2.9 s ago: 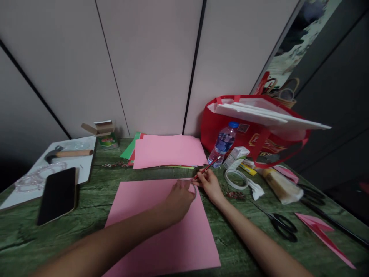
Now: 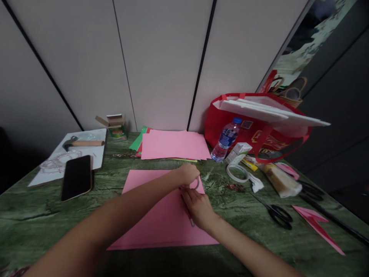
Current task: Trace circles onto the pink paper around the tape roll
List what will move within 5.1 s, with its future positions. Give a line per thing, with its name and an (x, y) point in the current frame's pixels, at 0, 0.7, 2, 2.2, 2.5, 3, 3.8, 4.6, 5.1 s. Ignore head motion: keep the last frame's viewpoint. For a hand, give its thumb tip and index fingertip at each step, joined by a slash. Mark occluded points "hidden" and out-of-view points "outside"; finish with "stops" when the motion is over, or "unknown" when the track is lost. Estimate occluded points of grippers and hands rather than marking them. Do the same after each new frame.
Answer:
thin tape roll: (190, 181) (190, 181) (191, 180) (191, 176) (189, 169) (193, 196) (195, 198) stops
red pencil: (188, 210) (213, 219) (208, 226) (205, 216) (207, 207) (235, 194) (228, 187) (193, 167) (190, 168)
pink paper sheet: (164, 204) (164, 204) (163, 203) (163, 198) (163, 193) stops
left hand: (192, 182)/(191, 181) (185, 186)/(192, 182) (186, 190)/(187, 191) (185, 185)/(186, 186) (183, 173)/(183, 176) (190, 209)/(188, 211) (193, 214)/(190, 211) (194, 214)/(207, 211) (194, 215)/(207, 211)
right hand: (186, 197)/(179, 192) (204, 207)/(198, 206) (195, 248)/(195, 224) (192, 230)/(194, 213) (193, 220)/(196, 204) (231, 183)/(219, 180) (221, 183)/(218, 183) (187, 170)/(188, 173) (186, 172)/(187, 175)

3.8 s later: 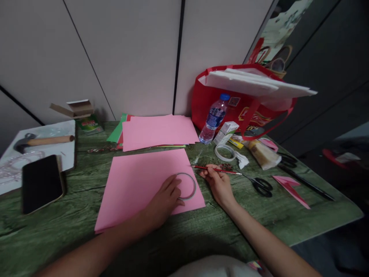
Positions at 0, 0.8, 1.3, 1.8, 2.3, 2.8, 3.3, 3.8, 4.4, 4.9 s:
red pencil: (216, 170) (180, 154) (177, 156) (190, 154) (208, 166) (214, 178) (227, 207) (217, 229) (218, 224) (227, 217)
left hand: (183, 202)/(180, 199) (184, 202)/(197, 197) (184, 203)/(197, 196) (185, 201)/(197, 197) (179, 194)/(195, 200) (183, 194)/(194, 201) (180, 194)/(193, 202) (178, 195)/(194, 192) stops
right hand: (209, 167)/(206, 167) (174, 159)/(175, 162) (173, 161)/(175, 164) (185, 156)/(186, 159) (202, 166)/(204, 170) (207, 177)/(206, 177) (210, 199)/(209, 200) (204, 225)/(198, 221) (207, 222)/(200, 217) (216, 214)/(210, 210)

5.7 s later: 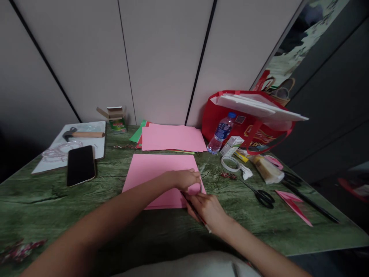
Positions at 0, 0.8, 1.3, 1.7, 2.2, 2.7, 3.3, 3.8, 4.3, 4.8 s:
thin tape roll: (192, 185) (192, 186) (193, 188) (191, 187) (190, 186) (191, 185) (169, 186) (164, 185) stops
red pencil: (195, 211) (210, 154) (173, 167) (178, 162) (194, 157) stops
left hand: (188, 193)/(198, 191) (194, 192)/(198, 193) (192, 197)/(201, 190) (195, 195)/(200, 189) (197, 193)/(199, 191) (182, 197)/(185, 195) (156, 192)/(162, 195) (148, 191)/(156, 192) (153, 193)/(158, 191) (166, 192)/(175, 192)
right hand: (189, 201)/(188, 203) (205, 157)/(203, 156) (174, 174)/(172, 176) (176, 165)/(174, 165) (190, 159)/(189, 158) stops

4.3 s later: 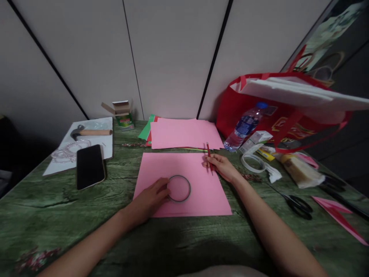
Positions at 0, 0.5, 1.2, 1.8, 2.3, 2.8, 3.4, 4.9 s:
red pencil: (209, 158) (209, 158) (173, 159) (177, 158) (192, 158) (200, 168) (215, 183) (220, 214)
left hand: (167, 198)/(172, 195) (183, 199)/(193, 198) (180, 198)/(192, 196) (181, 198)/(192, 197) (184, 198)/(190, 200) (184, 199)/(190, 201) (186, 195)/(179, 202) (188, 197)/(182, 202)
right hand: (206, 158)/(206, 159) (206, 156)/(207, 159) (168, 162)/(171, 161) (172, 163)/(174, 163) (184, 160)/(188, 161) (194, 170)/(200, 174) (207, 180)/(204, 181) (207, 208)/(205, 211)

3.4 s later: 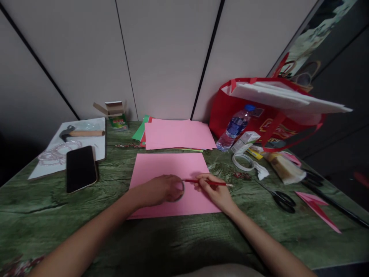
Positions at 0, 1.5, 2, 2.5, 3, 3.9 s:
red pencil: (208, 182) (212, 212) (212, 216) (193, 224) (201, 154) (140, 180)
left hand: (179, 195)/(172, 201) (182, 197)/(176, 202) (177, 199)/(182, 197) unknown
right hand: (200, 179)/(197, 180) (200, 207)/(198, 210) (201, 213)/(196, 212) (185, 220)/(176, 219) (195, 159)/(193, 161) (146, 193)/(151, 193)

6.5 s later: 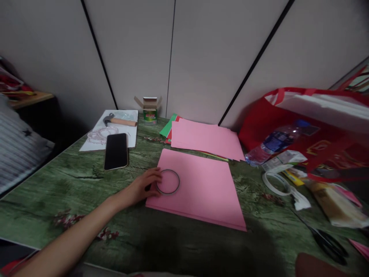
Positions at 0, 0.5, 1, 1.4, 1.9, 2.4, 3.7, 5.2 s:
red pencil: hidden hidden (236, 134) (182, 157) (181, 158) (179, 159) (158, 158) (200, 173)
left hand: (158, 194)/(162, 184) (157, 195)/(164, 183) (158, 201)/(166, 173) (160, 198)/(156, 197) (167, 202)/(178, 198) (166, 200)/(178, 197) (167, 202)/(179, 198) (164, 195)/(175, 191)

